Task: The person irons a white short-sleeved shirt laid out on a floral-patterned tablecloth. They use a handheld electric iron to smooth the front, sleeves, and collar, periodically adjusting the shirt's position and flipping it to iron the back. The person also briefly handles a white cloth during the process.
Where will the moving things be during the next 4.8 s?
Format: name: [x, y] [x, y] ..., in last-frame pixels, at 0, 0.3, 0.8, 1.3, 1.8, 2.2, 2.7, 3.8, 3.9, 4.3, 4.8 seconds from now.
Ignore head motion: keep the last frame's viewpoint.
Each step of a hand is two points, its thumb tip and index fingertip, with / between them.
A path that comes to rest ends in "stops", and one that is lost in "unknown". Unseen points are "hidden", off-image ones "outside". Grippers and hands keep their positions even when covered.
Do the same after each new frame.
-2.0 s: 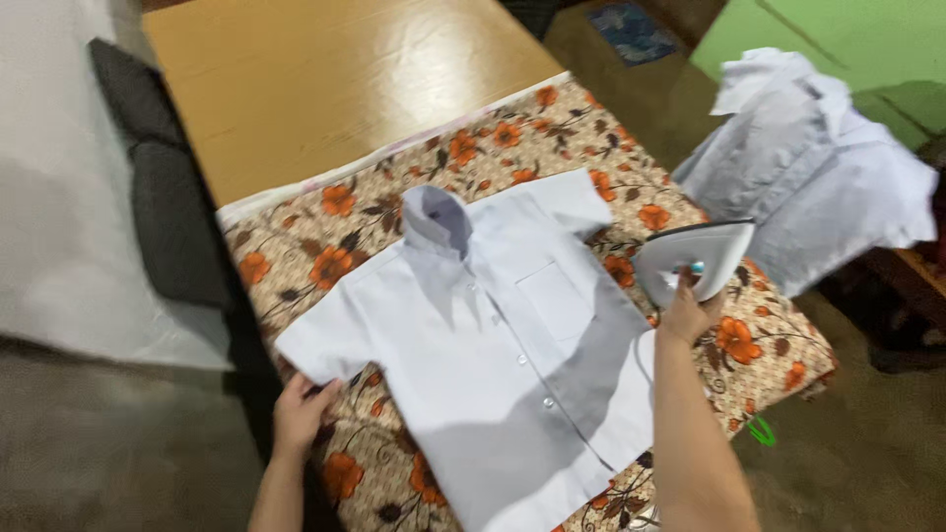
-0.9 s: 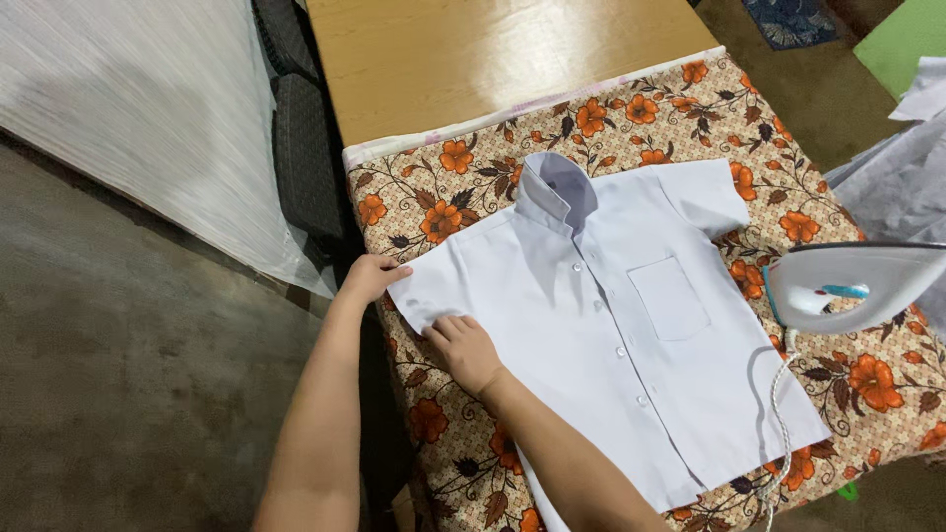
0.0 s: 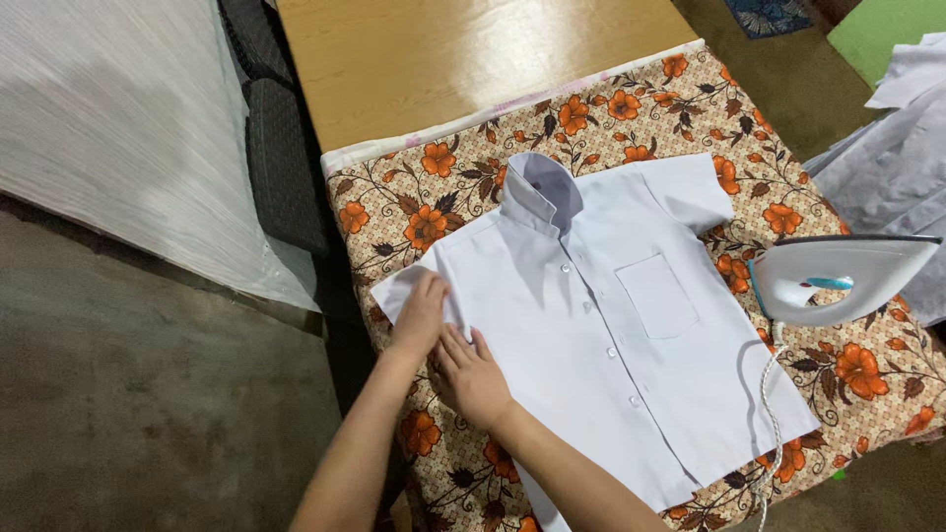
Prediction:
white short-sleeved shirt: [594, 322] [593, 321] [585, 330] [584, 325] [589, 328] [589, 328] [589, 328] [589, 328] [589, 328] [589, 328] [595, 342]
white and teal electric iron: [835, 278] [835, 278] [830, 287] [585, 359] [416, 335] [408, 339] [402, 315] [857, 262] [849, 256] [821, 256] [821, 266]
left hand: [440, 297]/[444, 289] [455, 295]/[443, 262] [416, 296]/[404, 265] [379, 287]/[368, 284] [356, 270]/[349, 272] [345, 248]/[341, 250] [343, 240]/[341, 244] [619, 404]/[570, 356] [627, 401]/[575, 357] [626, 403]/[578, 364] [674, 467]/[633, 417]
right hand: [434, 378]/[438, 337] [484, 371]/[497, 337] [785, 320]/[819, 310] [614, 336]/[594, 345] [390, 289]/[399, 309] [381, 294]/[392, 317] [392, 258]/[395, 283] [858, 300]/[876, 276] [839, 292]/[862, 274] [817, 294]/[853, 269] [702, 499]/[698, 466]

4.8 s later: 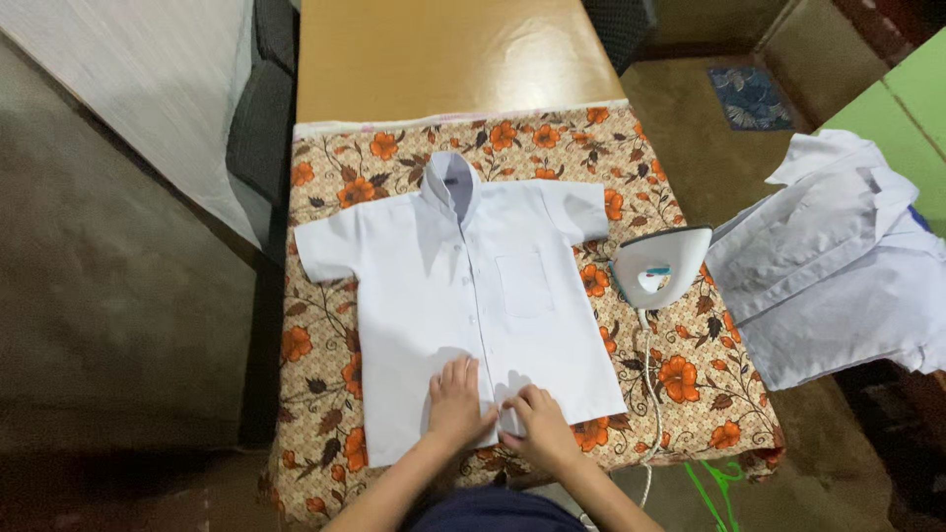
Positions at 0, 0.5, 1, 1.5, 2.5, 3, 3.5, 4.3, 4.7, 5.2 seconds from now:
white short-sleeved shirt: [473, 307] [468, 312] [465, 318] [465, 302] [461, 315] [461, 315] [473, 302] [464, 289] [458, 292] [453, 291]
white and teal electric iron: [659, 267] [659, 267] [659, 267] [659, 267] [659, 267] [670, 309] [545, 389] [508, 270] [494, 252] [478, 238]
left hand: [493, 407]/[470, 360] [439, 378]/[464, 360] [301, 369]/[294, 337] [467, 333]/[457, 299] [508, 430]/[517, 400] [481, 270]/[490, 255] [477, 182]/[492, 181] [448, 173]/[438, 135] [438, 180]/[433, 172] [427, 171]/[432, 162]
right hand: [505, 434]/[507, 405] [590, 374]/[590, 352] [653, 359]/[671, 332] [493, 308]/[498, 279] [656, 319]/[711, 315] [683, 303]/[681, 315] [546, 387]/[555, 381] [499, 230]/[508, 244] [483, 214]/[491, 231] [463, 203]/[474, 218]

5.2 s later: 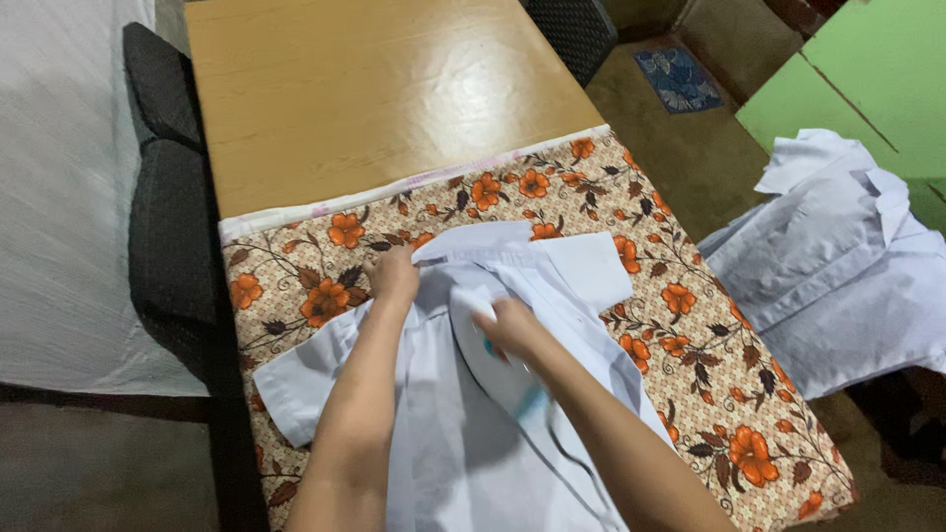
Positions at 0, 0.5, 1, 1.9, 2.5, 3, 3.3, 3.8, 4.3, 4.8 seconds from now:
white short-sleeved shirt: [458, 387] [452, 387] [463, 392] [483, 399] [474, 394] [473, 393] [481, 403] [477, 413] [486, 403] [496, 396]
white and teal electric iron: [495, 352] [499, 388] [509, 367] [474, 421] [457, 351] [467, 416] [466, 402] [519, 391] [555, 428] [590, 507]
left hand: [411, 265]/[414, 251] [409, 256]/[410, 251] [406, 264]/[405, 254] [387, 297]/[386, 284] [383, 295]/[376, 275] [390, 298]/[376, 270] [394, 304]/[373, 272] [411, 293]/[402, 259] [451, 265]/[467, 252] [601, 364]/[630, 366]
right hand: [474, 317]/[487, 329] [481, 356]/[500, 371] [494, 330]/[513, 342] [443, 379]/[471, 386] [420, 314]/[446, 322] [434, 388]/[461, 385] [426, 376]/[452, 374] [492, 368]/[517, 361] [532, 410]/[558, 399] [563, 505]/[581, 484]

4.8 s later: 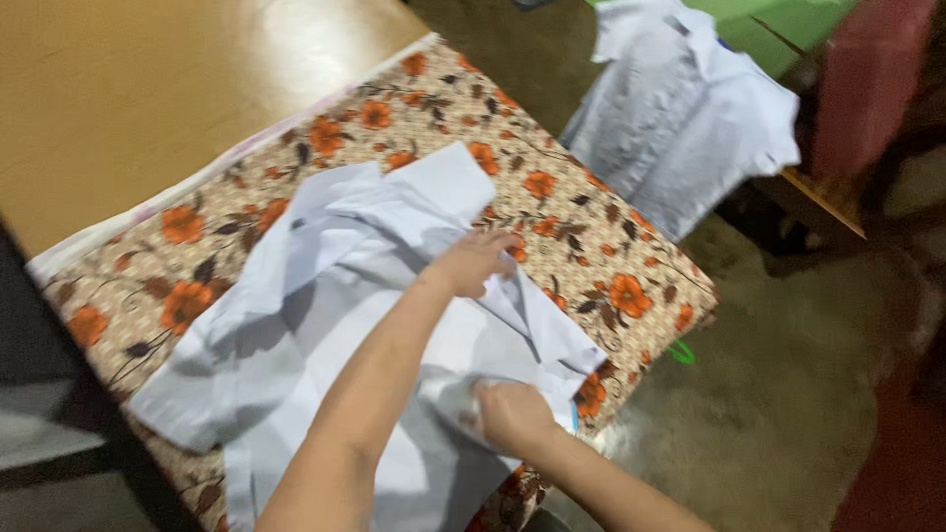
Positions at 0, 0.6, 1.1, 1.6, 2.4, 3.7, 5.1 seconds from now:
white short-sleeved shirt: [392, 347] [392, 332] [396, 340] [398, 358] [393, 397] [395, 387] [401, 394]
white and teal electric iron: [495, 411] [465, 391] [496, 341] [552, 371] [478, 353] [452, 478] [568, 404]
left hand: [479, 281]/[505, 273] [538, 252]/[544, 257] [524, 235]/[544, 232] [480, 282]/[486, 269] [437, 484]/[409, 451] outside [482, 502]/[429, 468]
right hand: [466, 420]/[481, 395] [438, 394]/[442, 388] [468, 305]/[480, 294] [531, 347]/[555, 337] [446, 343]/[463, 324] [446, 485]/[415, 477] [562, 395]/[555, 375]

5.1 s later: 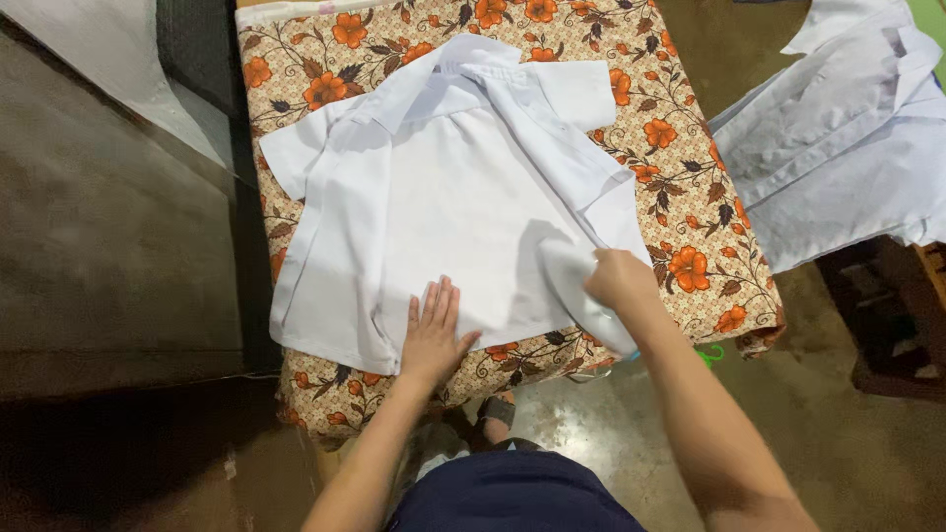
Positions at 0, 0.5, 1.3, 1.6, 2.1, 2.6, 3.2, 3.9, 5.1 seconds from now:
white and teal electric iron: [591, 296] [498, 301] [410, 295] [399, 267] [418, 271] [394, 232] [388, 173] [396, 161] [478, 244]
left hand: [480, 331]/[453, 285] [367, 275]/[369, 254] [349, 268]/[353, 244] [349, 266]/[351, 241] [352, 211]/[357, 179] [341, 208]/[341, 168] [337, 207]/[339, 159] [342, 202]/[343, 155] [335, 148]/[340, 126]
right hand: [591, 283]/[593, 270] [472, 276]/[491, 280] [375, 270]/[397, 286] [368, 225]/[383, 244] [386, 234]/[404, 251] [365, 188]/[376, 197] [362, 119]/[377, 147] [367, 122]/[385, 147] [459, 214]/[481, 216]

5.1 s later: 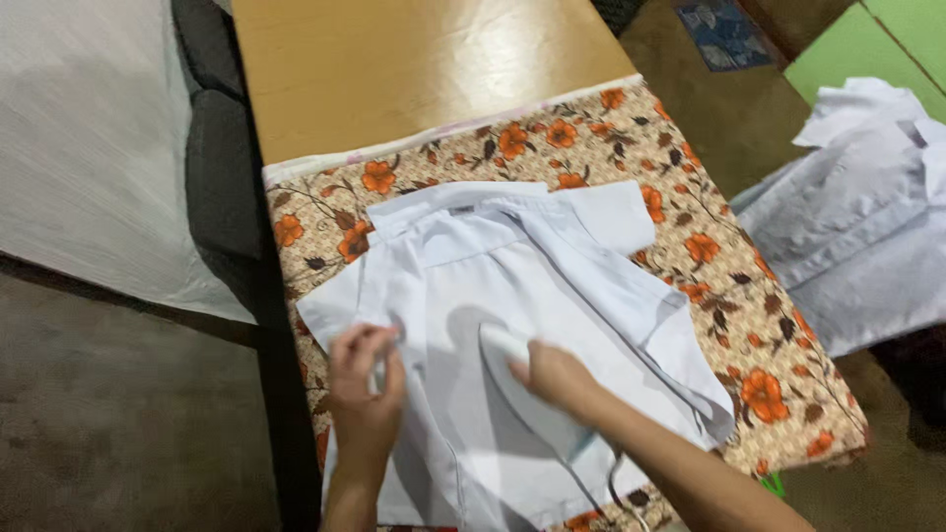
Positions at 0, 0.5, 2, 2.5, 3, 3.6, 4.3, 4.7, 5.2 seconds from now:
white short-sleeved shirt: [506, 352] [506, 352] [510, 301] [496, 308] [491, 314] [489, 311] [489, 315] [515, 316] [543, 319]
white and teal electric iron: [535, 392] [603, 426] [568, 273] [566, 268] [558, 255] [543, 256] [599, 412] [596, 412] [628, 337]
left hand: [396, 355]/[399, 331] [510, 264]/[519, 255] [565, 173]/[568, 154] [518, 205]/[514, 153] [489, 203]/[485, 187] [492, 194]/[486, 182] [649, 303]/[674, 314] [711, 275]/[714, 277] [748, 279]/[760, 277]
right hand: [512, 363]/[532, 357] [584, 387]/[604, 395] [564, 221]/[569, 237] [571, 219]/[571, 241] [548, 215]/[550, 238] [529, 215]/[534, 239] [583, 382]/[594, 389] [584, 380]/[597, 389] [618, 256]/[625, 267]

